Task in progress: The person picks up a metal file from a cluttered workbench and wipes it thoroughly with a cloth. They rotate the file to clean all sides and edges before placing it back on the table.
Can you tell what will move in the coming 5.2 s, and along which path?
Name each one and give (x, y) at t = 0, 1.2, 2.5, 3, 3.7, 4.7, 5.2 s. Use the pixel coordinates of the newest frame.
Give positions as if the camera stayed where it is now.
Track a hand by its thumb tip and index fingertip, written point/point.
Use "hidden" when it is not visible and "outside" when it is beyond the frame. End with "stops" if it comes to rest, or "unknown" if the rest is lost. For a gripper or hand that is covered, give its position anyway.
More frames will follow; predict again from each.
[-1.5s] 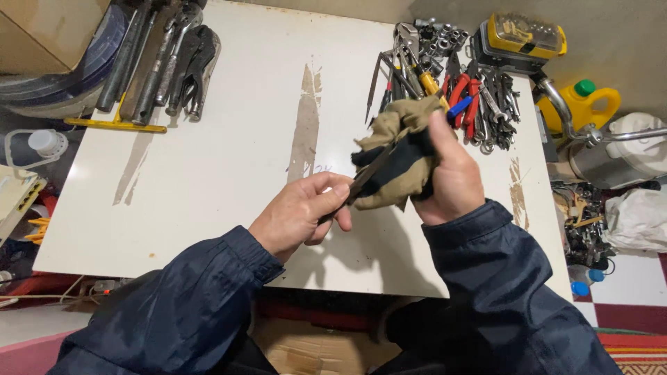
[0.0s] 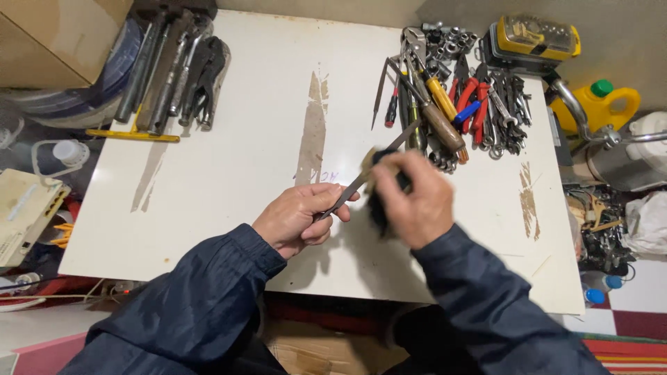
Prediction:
khaki and black cloth: (384, 190) (424, 157) (379, 185) (410, 164) (399, 158) (362, 183) (363, 172)
left hand: (339, 186)/(355, 197) (340, 191)/(357, 201) (335, 184)/(350, 194) (339, 193)/(356, 201) (335, 184)/(351, 194) (329, 188)/(347, 187) (328, 187)/(343, 185)
right hand: (374, 168)/(380, 162) (426, 125)/(436, 120) (368, 167)/(372, 159) (428, 130)/(437, 116) (413, 135)/(424, 115) (354, 182)/(359, 165) (359, 181)/(360, 163)

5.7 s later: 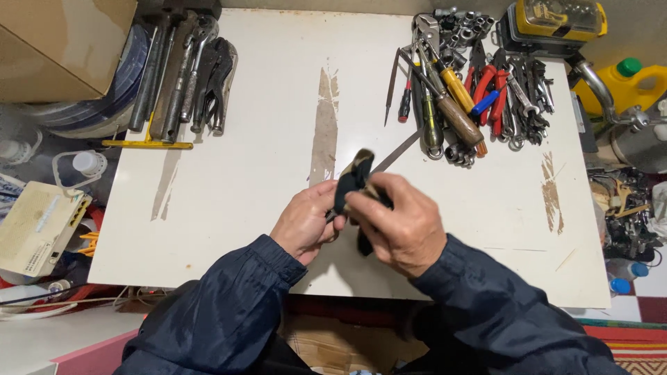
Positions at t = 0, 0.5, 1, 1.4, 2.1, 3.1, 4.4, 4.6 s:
khaki and black cloth: (357, 193) (353, 208) (429, 162) (368, 201) (370, 186) (365, 195) (401, 169) (359, 206)
left hand: (343, 190)/(358, 187) (344, 185)/(356, 191) (353, 176)/(359, 191) (350, 179)/(358, 193) (353, 183)/(360, 195) (344, 179)/(361, 181) (349, 173)/(359, 193) (341, 169)/(351, 194)
right hand: (356, 210)/(348, 197) (349, 219)/(342, 207) (430, 141)/(435, 127) (365, 195)/(364, 179) (372, 189)/(367, 175) (366, 200)/(364, 180) (400, 162)/(399, 147) (359, 205)/(351, 192)

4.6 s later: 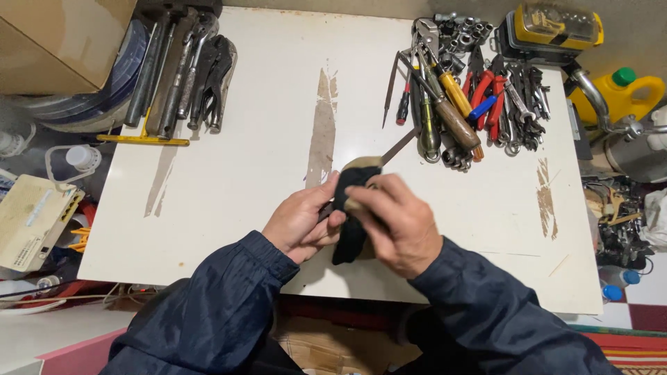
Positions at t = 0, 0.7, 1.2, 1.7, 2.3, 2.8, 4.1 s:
flat metal file: (371, 171) (371, 180) (370, 180) (364, 188) (366, 179) (367, 187) (371, 183)
khaki and black cloth: (355, 206) (413, 161) (387, 176) (380, 187) (398, 173) (393, 174) (402, 174)
left hand: (338, 170)/(348, 195) (354, 176)/(354, 202) (357, 181)/(361, 201) (353, 187)/(365, 197) (352, 177)/(363, 203) (341, 168)/(361, 199) (344, 169)/(360, 194)
right hand: (355, 206)/(348, 193) (417, 149)/(417, 132) (397, 168)/(394, 151) (389, 176)/(386, 160) (408, 165)/(406, 150) (386, 176)/(386, 160) (405, 163)/(403, 147)

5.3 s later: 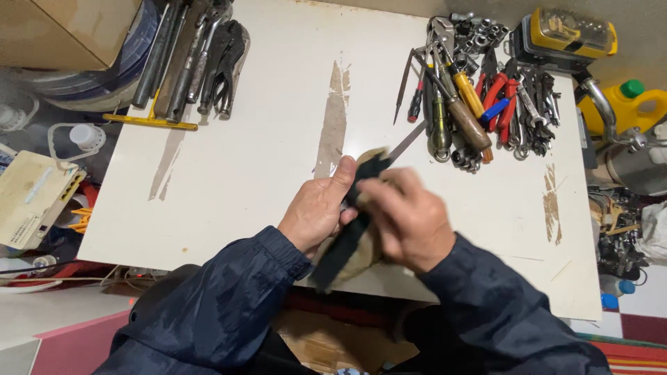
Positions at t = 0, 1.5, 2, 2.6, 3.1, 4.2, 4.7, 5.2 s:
flat metal file: (385, 164) (371, 185) (379, 167) (379, 163) (386, 181) (390, 174) (382, 169) (390, 179)
khaki and black cloth: (354, 217) (379, 199) (378, 187) (366, 188) (413, 184) (423, 176) (377, 189) (426, 176)
left hand: (344, 161)/(361, 201) (357, 165)/(368, 199) (357, 175)/(373, 175) (351, 177)/(366, 172) (367, 178)/(385, 180) (367, 184)/(384, 180) (355, 167)/(364, 198) (364, 169)/(380, 194)
right hand: (372, 204)/(360, 186) (393, 181)/(383, 166) (374, 206)/(373, 168) (366, 208)/(357, 182) (439, 145)/(444, 125) (462, 140)/(469, 123) (374, 197)/(372, 179) (461, 135)/(473, 118)

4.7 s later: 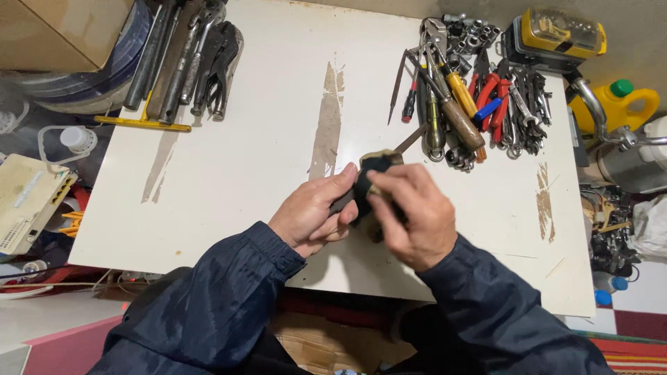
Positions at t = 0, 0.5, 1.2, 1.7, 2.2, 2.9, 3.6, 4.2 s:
flat metal file: (379, 168) (387, 177) (379, 174) (380, 167) (379, 177) (392, 179) (390, 178) (377, 184)
khaki and black cloth: (374, 187) (423, 174) (403, 182) (374, 196) (393, 189) (425, 176) (418, 183) (402, 184)
left hand: (352, 165)/(362, 197) (362, 167)/(378, 192) (360, 165)/(368, 203) (353, 160)/(359, 208) (360, 162)/(366, 211) (365, 169)/(375, 208) (372, 191)/(385, 188) (361, 180)/(384, 189)
right hand: (372, 195)/(370, 178) (458, 133)/(470, 116) (421, 152)/(423, 132) (372, 196)/(364, 184) (399, 168)/(397, 154) (450, 138)/(451, 125) (453, 141)/(460, 114) (420, 151)/(423, 128)

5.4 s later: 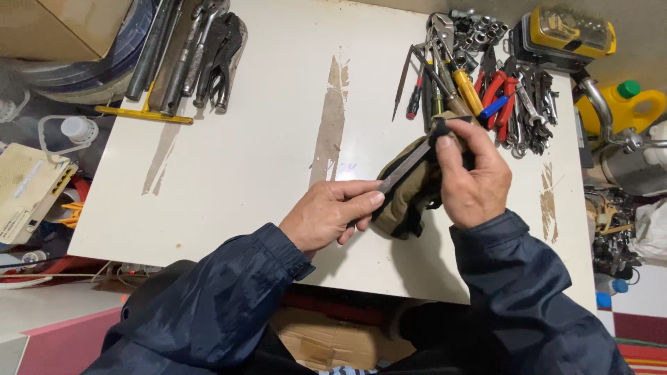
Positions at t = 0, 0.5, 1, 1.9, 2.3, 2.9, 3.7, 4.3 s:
flat metal file: (396, 176) (400, 186) (395, 191) (378, 158) (377, 151) (377, 188) (374, 172) (373, 159)
khaki and black cloth: (415, 182) (419, 180) (418, 186) (405, 208) (385, 202) (387, 181) (365, 191) (441, 151)
left hand: (377, 197)/(386, 185) (381, 199)/(400, 210) (379, 210)/(380, 200) (355, 181)/(362, 194) (358, 184)/(359, 181) (359, 198)/(360, 193) (349, 207)/(357, 213) (341, 177)/(352, 185)
right hand: (447, 138)/(446, 122) (460, 132)/(465, 121) (460, 125)/(436, 135) (419, 154)/(423, 157) (394, 226)/(397, 203) (399, 194)/(388, 168) (387, 194)/(371, 177) (435, 164)/(448, 149)

